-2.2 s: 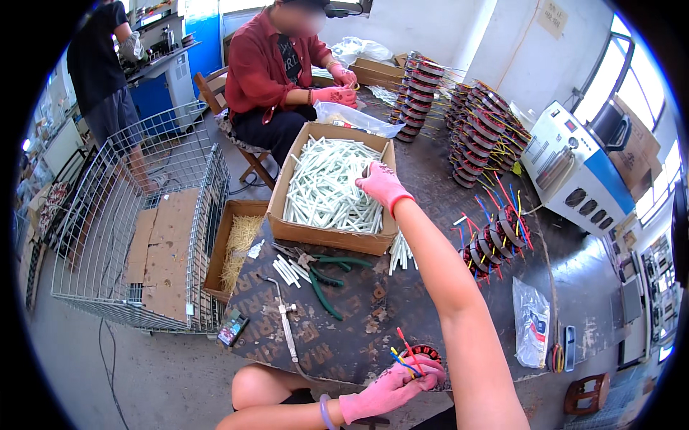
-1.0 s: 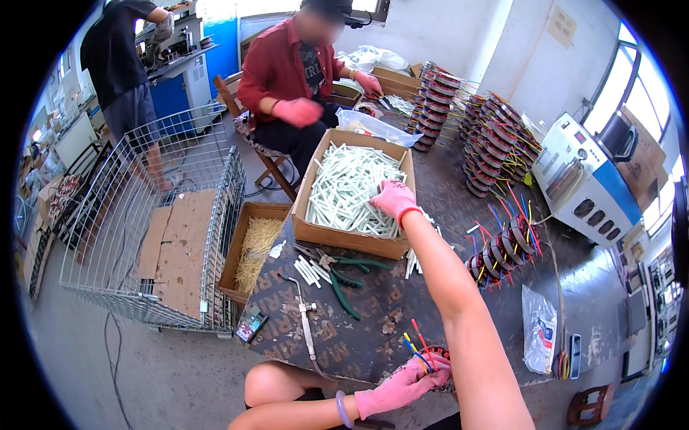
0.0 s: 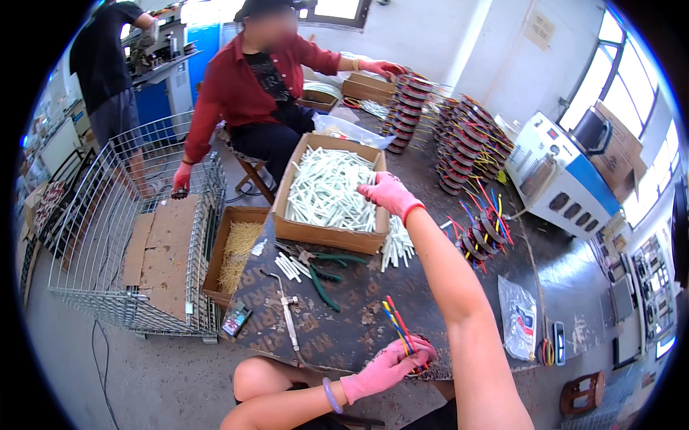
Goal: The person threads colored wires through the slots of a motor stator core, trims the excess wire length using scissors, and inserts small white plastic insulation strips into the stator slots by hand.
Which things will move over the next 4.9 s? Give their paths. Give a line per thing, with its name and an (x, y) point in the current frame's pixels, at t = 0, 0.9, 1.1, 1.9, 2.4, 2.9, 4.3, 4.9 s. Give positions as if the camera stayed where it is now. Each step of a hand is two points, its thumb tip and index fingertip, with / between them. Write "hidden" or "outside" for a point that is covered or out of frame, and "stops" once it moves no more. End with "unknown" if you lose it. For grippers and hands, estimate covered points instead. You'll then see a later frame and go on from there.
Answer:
red-wound stator with three colored wires: (418, 356) (425, 359) (424, 362) (425, 362) (419, 359) (437, 369) (440, 361) (439, 361)
long white insulation sleeve: hidden (478, 324) (511, 308) (520, 291) (472, 322) (425, 338) hidden hidden
long white insulation sleeve: hidden (474, 332) (474, 332) (474, 332) (474, 332) (474, 332) (487, 314) (502, 317)
left hand: (424, 356)/(433, 356) (434, 340)/(438, 336) (438, 341)/(443, 339) (437, 346)/(444, 346) (433, 342)/(435, 341) (460, 330)/(462, 327) (440, 351)/(447, 340) (448, 355)/(448, 348)
right hand: (358, 192)/(370, 193) (470, 334)/(471, 328) (500, 319)/(494, 313) (518, 296)/(505, 302) (466, 338)/(460, 332) (423, 349)/(429, 346) (477, 333)/(476, 327) (494, 341)/(486, 327)

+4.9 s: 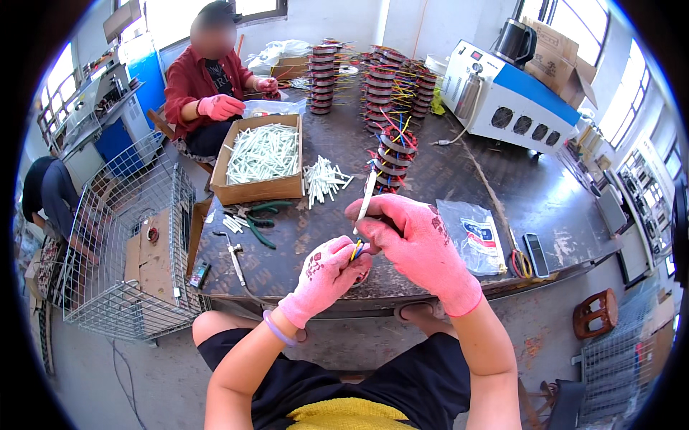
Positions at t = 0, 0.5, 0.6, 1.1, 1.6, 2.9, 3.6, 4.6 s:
long white insulation sleeve: (366, 199) (367, 206) (373, 206) (379, 218) (371, 216) (354, 267) (365, 258) (372, 258)
left hand: (362, 263)/(362, 256) (363, 261)/(362, 256) (362, 260)/(362, 255) (365, 252)/(363, 251) (368, 254)/(368, 244) (357, 254)/(362, 235) (368, 235)/(374, 226) (362, 243)/(362, 221)
right hand: (369, 225)/(357, 213) (371, 231)/(367, 217) (374, 229)/(369, 218) (370, 241)/(377, 235) (369, 234)/(375, 224) (352, 273)/(360, 268) (360, 269)/(365, 265) (396, 250)/(402, 242)

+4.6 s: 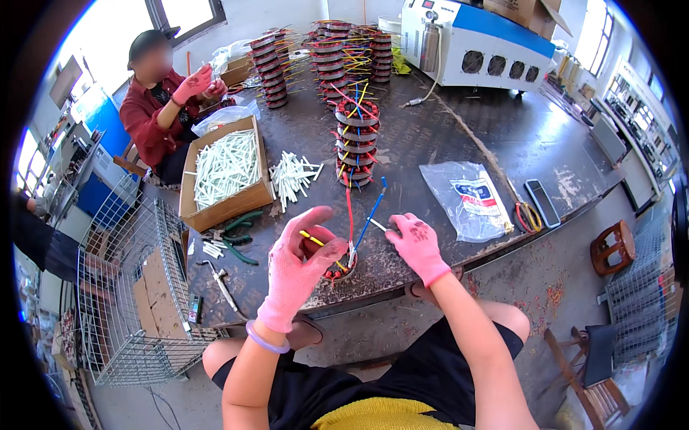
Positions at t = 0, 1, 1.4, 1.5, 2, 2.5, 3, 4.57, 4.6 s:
red-wound stator with three colored wires: (339, 262) (339, 266) (328, 260) (324, 257) (333, 266) (334, 269) (333, 272) (351, 260) (350, 260)
long white insulation sleeve: (381, 227) (324, 241) (317, 254) (319, 251) (341, 262) (342, 259) stops
left hand: (337, 243)/(333, 219) (337, 261)/(340, 249) (341, 269)/(322, 217) (329, 260)/(319, 216) (322, 214)/(336, 215) (337, 214)/(347, 215) (340, 207)/(348, 212) (348, 271)/(344, 261) (348, 270)/(344, 260)
right hand: (388, 233)/(393, 223) (342, 241)/(336, 226) (334, 254)/(335, 240) (333, 256)/(336, 245) (342, 272)/(348, 266) (344, 270)/(349, 263) (340, 266)/(349, 260) (351, 281)/(350, 253) (351, 282)/(350, 254)

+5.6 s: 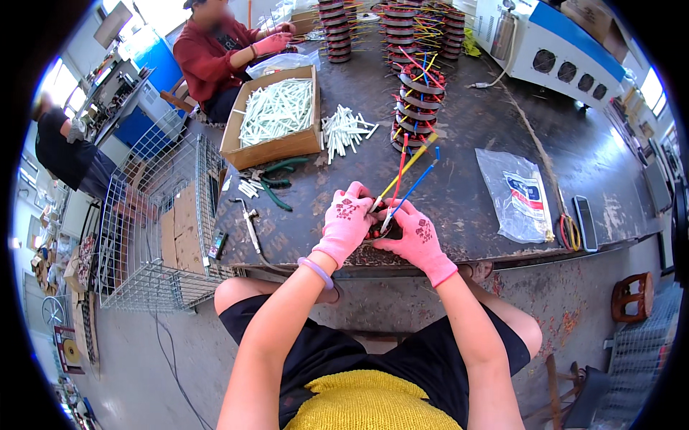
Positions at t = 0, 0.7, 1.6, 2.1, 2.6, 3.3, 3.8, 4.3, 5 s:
long white insulation sleeve: (375, 206) (366, 224) (369, 227) stops
short white insulation sleeve: hidden hidden hidden hidden hidden (254, 184) (256, 184) (345, 280) (368, 278)
left hand: (371, 218)/(368, 211) (367, 203)/(373, 192) (368, 204)/(381, 206) (254, 191)/(252, 184) (252, 197)/(242, 185) (252, 196)/(252, 192) (252, 198)/(253, 192) (337, 291)/(329, 283) (350, 246)/(366, 231)
right hand: (376, 244)/(387, 218) (389, 251)/(395, 228) (374, 235)/(383, 231) (384, 293)/(384, 277) (372, 299)/(372, 286) (363, 302)/(362, 290) (357, 302)/(356, 291) (345, 289)/(338, 281) (367, 281)/(363, 278)

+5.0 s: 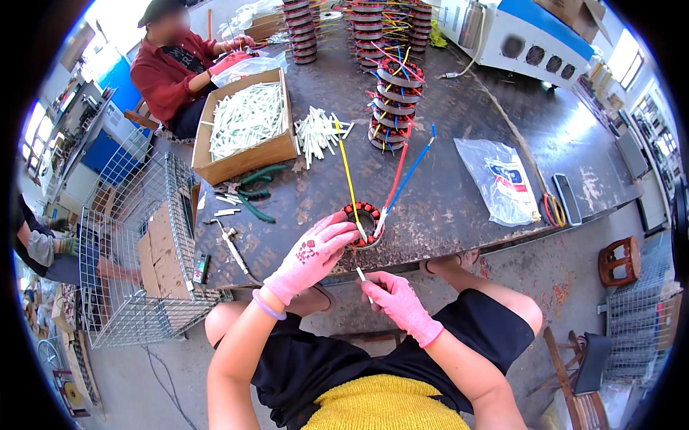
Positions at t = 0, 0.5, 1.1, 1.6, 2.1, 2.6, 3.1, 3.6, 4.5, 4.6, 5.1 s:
long white insulation sleeve: (381, 219) (382, 223) (371, 226) (371, 231) (378, 247) (389, 251) (378, 249) hidden hidden hidden hidden
long white insulation sleeve: (380, 226) (381, 229) (371, 233) (371, 237) (379, 248) (383, 254) (379, 250) hidden hidden hidden hidden
long white insulation sleeve: (362, 231) (362, 234) (351, 239) (356, 238) (357, 246) (361, 250) (359, 247) hidden hidden hidden hidden
short white insulation sleeve: (364, 282) (358, 262) (347, 223) hidden hidden hidden hidden hidden hidden hidden hidden
left hand: (341, 251)/(357, 234) (351, 257)/(354, 231) (348, 246)/(337, 208) (346, 240)/(336, 203) (357, 264)/(353, 246) (357, 266)/(355, 249) (354, 264)/(355, 247) (376, 277)/(397, 258) (352, 252)/(352, 243) (348, 248)/(347, 241) (340, 250)/(347, 235)
right hand: (364, 285)/(359, 282) (361, 259)/(363, 255) (362, 255)/(372, 223) (362, 229)/(353, 221) (369, 244)/(365, 242) (372, 251)/(367, 245) (385, 252)/(376, 243) (379, 246)/(372, 237) (369, 252)/(368, 244) (366, 253)/(363, 243) (359, 252)/(361, 244)

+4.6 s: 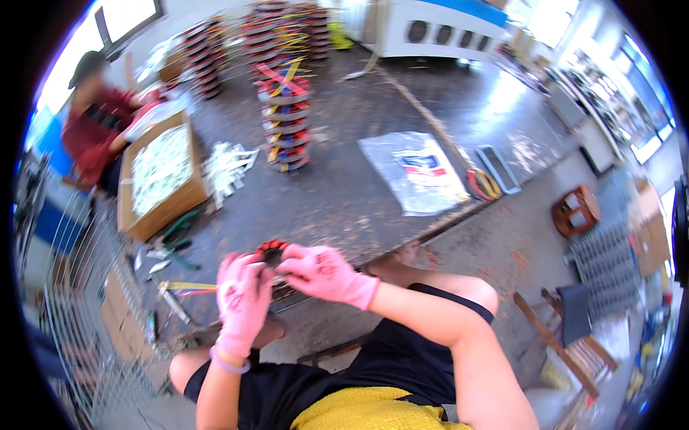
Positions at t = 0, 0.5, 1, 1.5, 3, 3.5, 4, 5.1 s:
clear plastic bag of cable ties: (416, 171) (416, 171) (414, 166) (404, 164) stops
white cable tie: hidden hidden hidden hidden (433, 177) (431, 189) (427, 201) (306, 317)
right hand: (287, 280)/(282, 271) (281, 280)/(281, 272) (406, 208)/(416, 185) (444, 192)/(452, 195) (432, 212)/(435, 199) (440, 224)/(440, 209) (433, 234)/(428, 217) (335, 368)/(332, 359)

